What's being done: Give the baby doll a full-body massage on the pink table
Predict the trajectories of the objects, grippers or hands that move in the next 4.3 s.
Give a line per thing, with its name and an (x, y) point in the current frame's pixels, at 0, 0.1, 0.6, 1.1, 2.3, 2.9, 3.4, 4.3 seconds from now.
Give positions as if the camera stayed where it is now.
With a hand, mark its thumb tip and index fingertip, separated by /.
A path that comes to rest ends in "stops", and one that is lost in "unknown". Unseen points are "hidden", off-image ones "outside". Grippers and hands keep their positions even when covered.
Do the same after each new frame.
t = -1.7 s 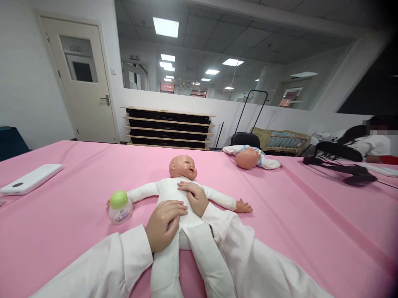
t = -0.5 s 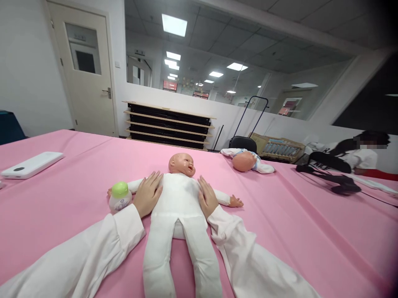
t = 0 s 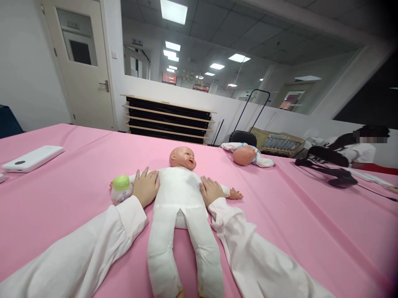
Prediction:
baby doll with white cloth body: (180, 197) (180, 197) (180, 195) (180, 196) (181, 196) (182, 193) (182, 194) (182, 189)
left hand: (159, 180)/(161, 172) (156, 179)/(157, 171) (162, 184)/(166, 171) (147, 181)/(148, 168) (154, 184)/(158, 171) (170, 224)/(177, 204) (176, 254)/(188, 252) (177, 261)/(189, 254)
right hand: (200, 184)/(200, 177) (202, 184)/(204, 177) (196, 187)/(195, 175) (215, 182)/(215, 181) (210, 188)/(208, 177) (199, 238)/(185, 216) (193, 284)/(183, 275) (196, 261)/(181, 244)

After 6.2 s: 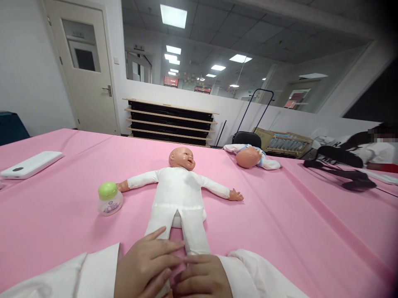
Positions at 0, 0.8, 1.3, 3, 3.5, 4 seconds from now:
left hand: (171, 270)/(185, 260) (167, 243)/(180, 225) (166, 273)/(174, 276) (151, 250)/(163, 255) (156, 182)/(162, 183) (158, 162)/(146, 152)
right hand: outside (194, 255)/(181, 228) outside/(173, 293) (213, 239)/(209, 216) (208, 185)/(204, 185) (204, 166)/(214, 158)

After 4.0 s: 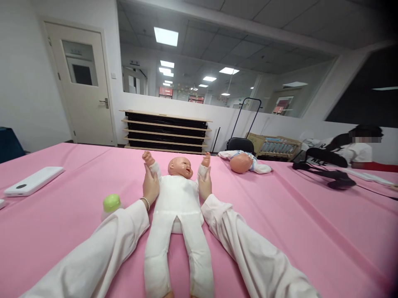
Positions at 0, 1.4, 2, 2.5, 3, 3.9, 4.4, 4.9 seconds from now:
left hand: (157, 172)/(146, 164) (147, 207)/(155, 194) (147, 207)/(155, 193) (155, 189)/(147, 182) (161, 177)/(162, 173) (154, 197)/(154, 187) (154, 198)/(150, 188) (160, 176)/(160, 174)
right hand: (200, 174)/(209, 166) (203, 199)/(203, 191) unknown

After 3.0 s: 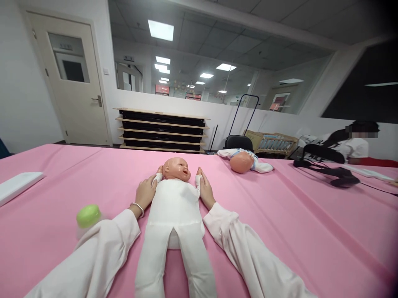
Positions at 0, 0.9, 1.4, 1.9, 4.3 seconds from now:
left hand: (156, 180)/(156, 175) (146, 205)/(147, 192) (146, 206)/(142, 194) (154, 179)/(155, 176) (153, 190)/(144, 184)

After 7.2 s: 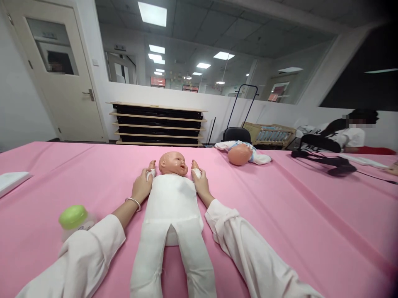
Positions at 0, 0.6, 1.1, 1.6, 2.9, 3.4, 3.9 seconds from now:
baby doll with white cloth body: (172, 207) (172, 207) (171, 215) stops
left hand: (151, 174)/(151, 172) (145, 189)/(134, 176) (138, 219)/(143, 202) (141, 211)/(138, 197) (145, 186)/(132, 171) (135, 221)/(143, 203) (144, 201)/(134, 189)
right hand: (193, 171)/(196, 169) (200, 187)/(207, 176) (200, 209)/(198, 205) unknown

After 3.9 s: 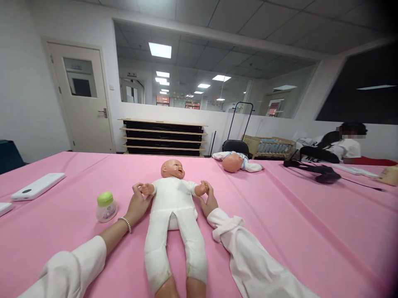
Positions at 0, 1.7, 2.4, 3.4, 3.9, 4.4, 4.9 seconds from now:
left hand: (152, 193)/(144, 184) (150, 198)/(150, 187) (156, 176)/(157, 169) (150, 196)/(149, 185) (158, 175)/(158, 174) (154, 176)/(143, 168) (146, 176)/(135, 168)
right hand: (199, 189)/(203, 181) (191, 195)/(193, 182) (191, 176)/(194, 170) (193, 195)/(194, 186) (197, 174)/(198, 168) (202, 176)/(211, 174) (200, 178)/(208, 171)

